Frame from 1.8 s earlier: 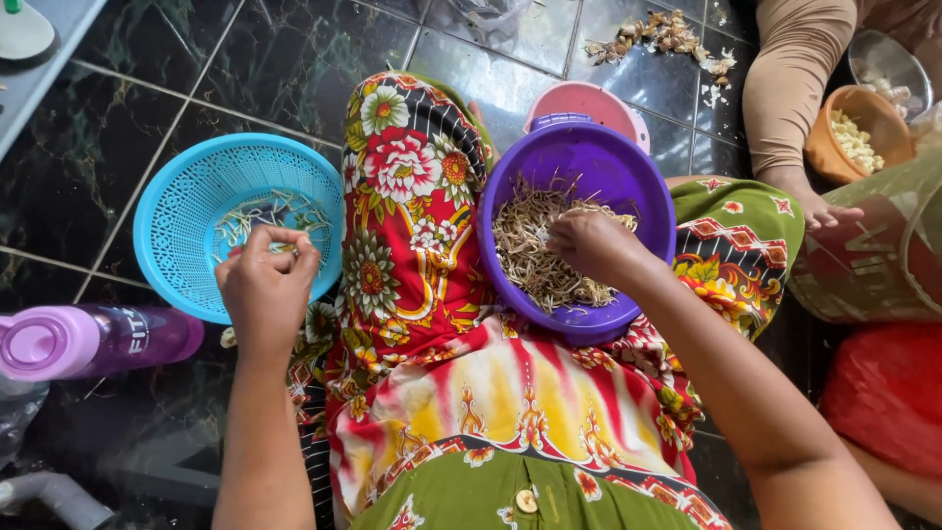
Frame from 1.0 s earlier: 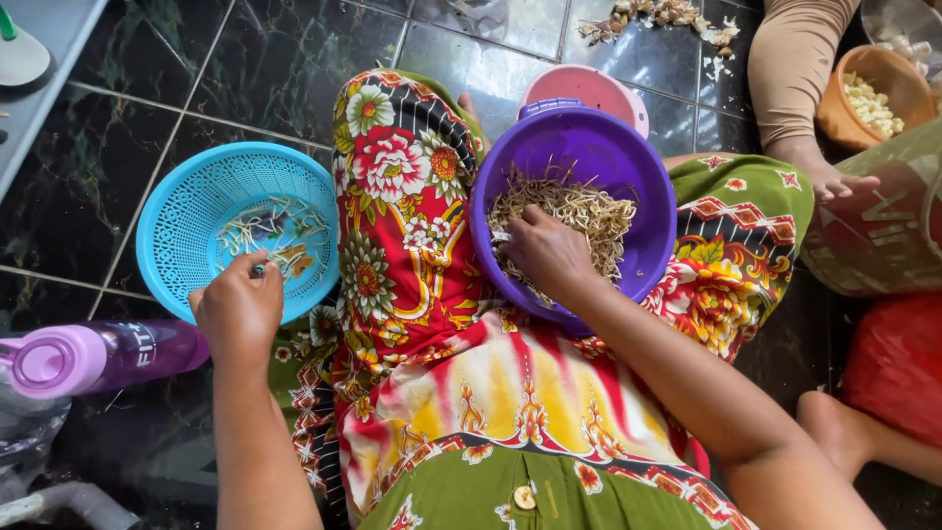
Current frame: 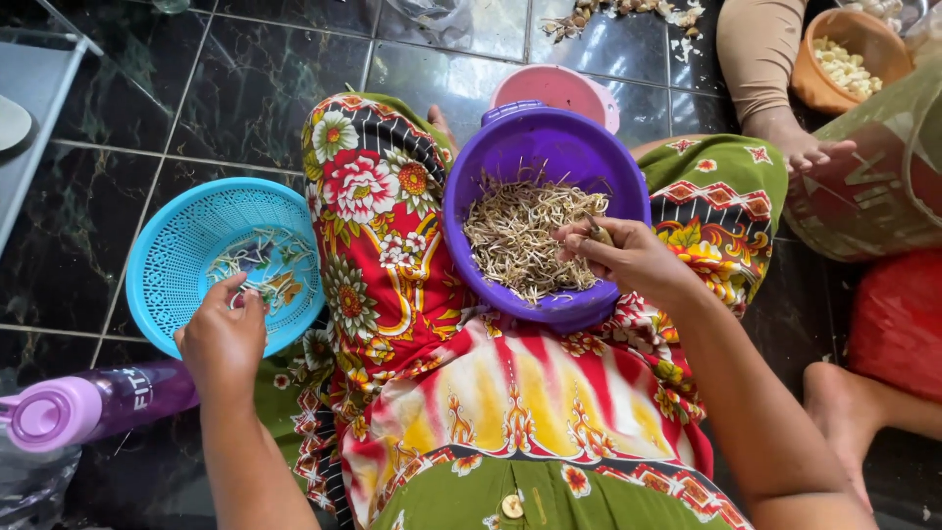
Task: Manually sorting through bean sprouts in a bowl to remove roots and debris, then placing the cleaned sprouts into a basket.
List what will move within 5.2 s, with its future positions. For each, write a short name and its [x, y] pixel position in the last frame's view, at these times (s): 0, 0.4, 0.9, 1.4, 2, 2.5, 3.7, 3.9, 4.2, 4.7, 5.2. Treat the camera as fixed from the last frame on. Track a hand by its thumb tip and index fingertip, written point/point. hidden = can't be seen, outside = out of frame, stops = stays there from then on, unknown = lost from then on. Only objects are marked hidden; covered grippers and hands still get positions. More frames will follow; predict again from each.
small knife with wooden handle: [599, 236] [614, 222] [569, 238] [565, 173] [578, 205] [583, 210] [592, 210] [570, 225] [541, 221] [597, 263] [545, 220]
left hand: [253, 296]/[252, 283] [268, 279]/[270, 256] [288, 277]/[263, 238] [292, 285]/[248, 245] [313, 281]/[297, 242] [309, 284]/[318, 259] [336, 282]/[352, 260] [337, 283]/[353, 262] [337, 283]/[353, 261] [344, 283]/[363, 263] [365, 280]/[384, 261]
right hand: [566, 235]/[559, 235] [585, 230]/[577, 221] [569, 249]/[565, 230] [567, 190]/[570, 166] [555, 229]/[565, 200] [576, 230]/[579, 210] [577, 231]/[581, 222] [560, 244]/[563, 229] [536, 238]/[533, 220] [575, 280]/[569, 272] [541, 240]/[541, 221]

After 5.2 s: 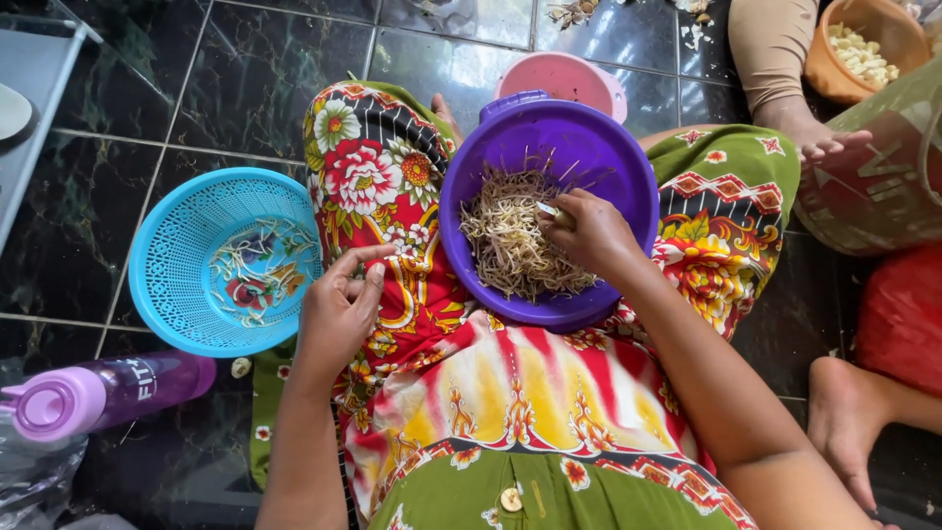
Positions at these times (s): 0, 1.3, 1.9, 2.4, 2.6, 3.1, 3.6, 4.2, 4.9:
small knife with wooden handle: [555, 213] [624, 274] [630, 269] [619, 291] [616, 296] [625, 288] [651, 297] [609, 288] hidden
single bean sprout: hidden [565, 276] [549, 291] [569, 281] [568, 284] [563, 290] [589, 296] [567, 284] [557, 294]
left hand: [372, 269]/[391, 251] [527, 282]/[547, 270] [554, 298]/[560, 295] [555, 293]/[558, 293] [555, 289]/[559, 288] [557, 293]/[570, 284] [552, 291]/[562, 284] [557, 302]/[557, 302] [549, 307]/[548, 306]
right hand: [550, 234]/[550, 215] [596, 287]/[592, 280] [593, 276]/[587, 262] [585, 293]/[577, 277] [581, 296]/[571, 279] [572, 301]/[576, 276] [616, 300]/[606, 285] [586, 290]/[579, 269] [584, 307]/[561, 288]

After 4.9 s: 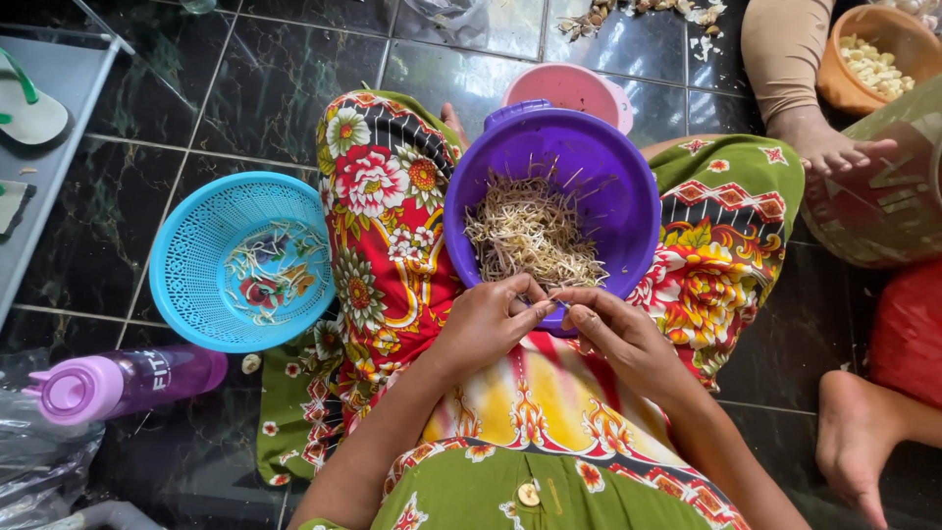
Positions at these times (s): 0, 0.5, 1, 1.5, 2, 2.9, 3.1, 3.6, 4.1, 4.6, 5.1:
small knife with wooden handle: hidden hidden hidden [600, 262] [526, 237] [577, 218] [519, 259] [477, 260] [566, 245] [594, 275] [609, 296]
single bean sprout: [553, 300] [559, 307] [561, 307] [502, 296] [395, 270] [288, 275] [293, 281] [289, 281] [288, 277] hidden hidden
left hand: [545, 313]/[544, 312] [547, 318]/[548, 319] [549, 321]/[549, 324] [498, 301]/[500, 304] [392, 275]/[396, 277] [280, 275]/[281, 282] [284, 280]/[286, 289] [283, 291]/[285, 295] [278, 290]/[282, 289] [300, 261]/[278, 233] [516, 285]/[526, 268]
right hand: [580, 314]/[558, 295] [575, 307]/[561, 299] [576, 296]/[566, 288] [583, 275]/[589, 265] [533, 254]/[529, 229] [576, 229]/[569, 201] [515, 268]/[506, 258] [493, 273]/[490, 259] [532, 257]/[531, 244] [559, 285]/[557, 273] [565, 296]/[561, 278]

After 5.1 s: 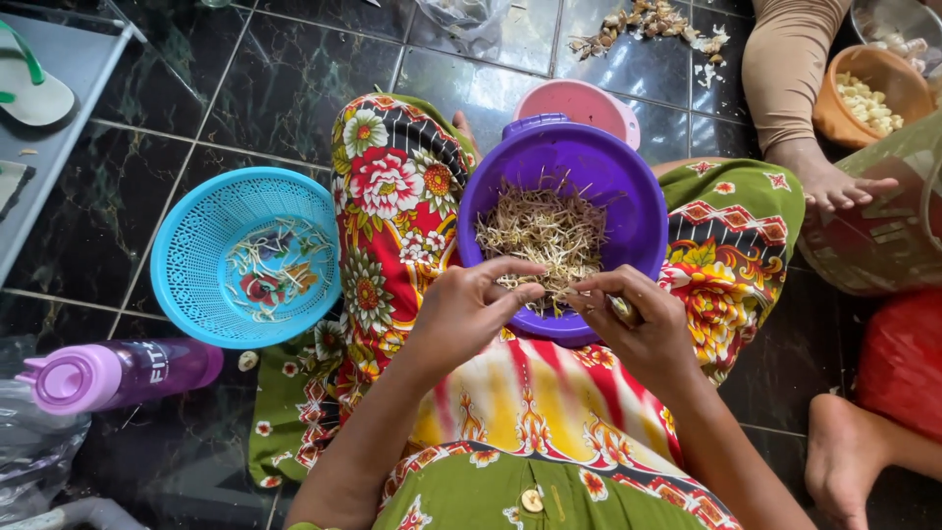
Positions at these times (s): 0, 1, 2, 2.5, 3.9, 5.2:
small knife with wooden handle: [620, 306] [627, 294] [615, 276] [566, 281] [586, 268] [603, 255]
single bean sprout: [564, 289] [578, 295] [461, 253] [282, 250] [265, 256] hidden
left hand: [531, 291]/[540, 276] [566, 306]/[577, 301] [452, 249]/[463, 244] [283, 259]/[284, 254] [267, 267]/[259, 236] [392, 268]/[407, 257]
right hand: [576, 305]/[573, 287] [585, 298]/[582, 262] [614, 292]/[604, 261] [569, 305]/[572, 280] [586, 285]/[583, 263] [601, 270]/[600, 255]

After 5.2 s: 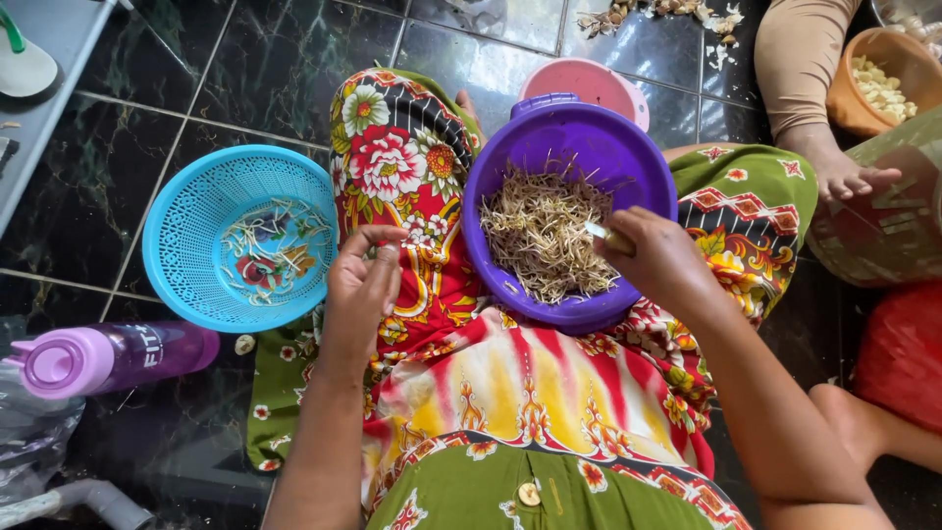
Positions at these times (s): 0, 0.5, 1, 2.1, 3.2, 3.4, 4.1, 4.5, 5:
small knife with wooden handle: [608, 237] [580, 250] [607, 209] [534, 206] [536, 208] [599, 188] [509, 222] [586, 253] [584, 205]
left hand: [390, 246]/[406, 235] [424, 248]/[441, 240] [433, 254]/[452, 245] [451, 262]/[468, 255] stops
right hand: [605, 252]/[606, 237] [577, 281]/[579, 243] [603, 234]/[600, 210] [530, 218]/[538, 207] [545, 225]/[548, 206] [601, 216]/[605, 184] [524, 247]/[514, 210] [588, 271]/[579, 245] [588, 223]/[588, 199]

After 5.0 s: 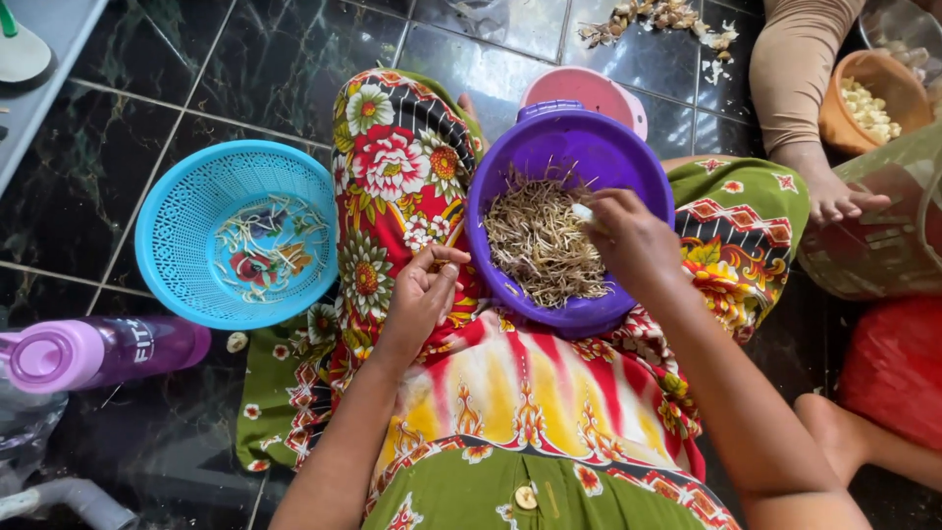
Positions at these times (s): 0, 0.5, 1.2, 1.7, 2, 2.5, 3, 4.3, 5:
small knife with wooden handle: [586, 215] [606, 212] [640, 206] [613, 210] [596, 200] [509, 213] [572, 211] [569, 222] [608, 246]
right hand: [589, 234]/[589, 210] [509, 266]/[507, 223] [623, 230]/[616, 188] [613, 237]/[608, 219] [592, 215]/[592, 199] [524, 223]/[525, 216] [557, 229]/[547, 230] [564, 246]/[562, 228] [602, 267]/[600, 251]

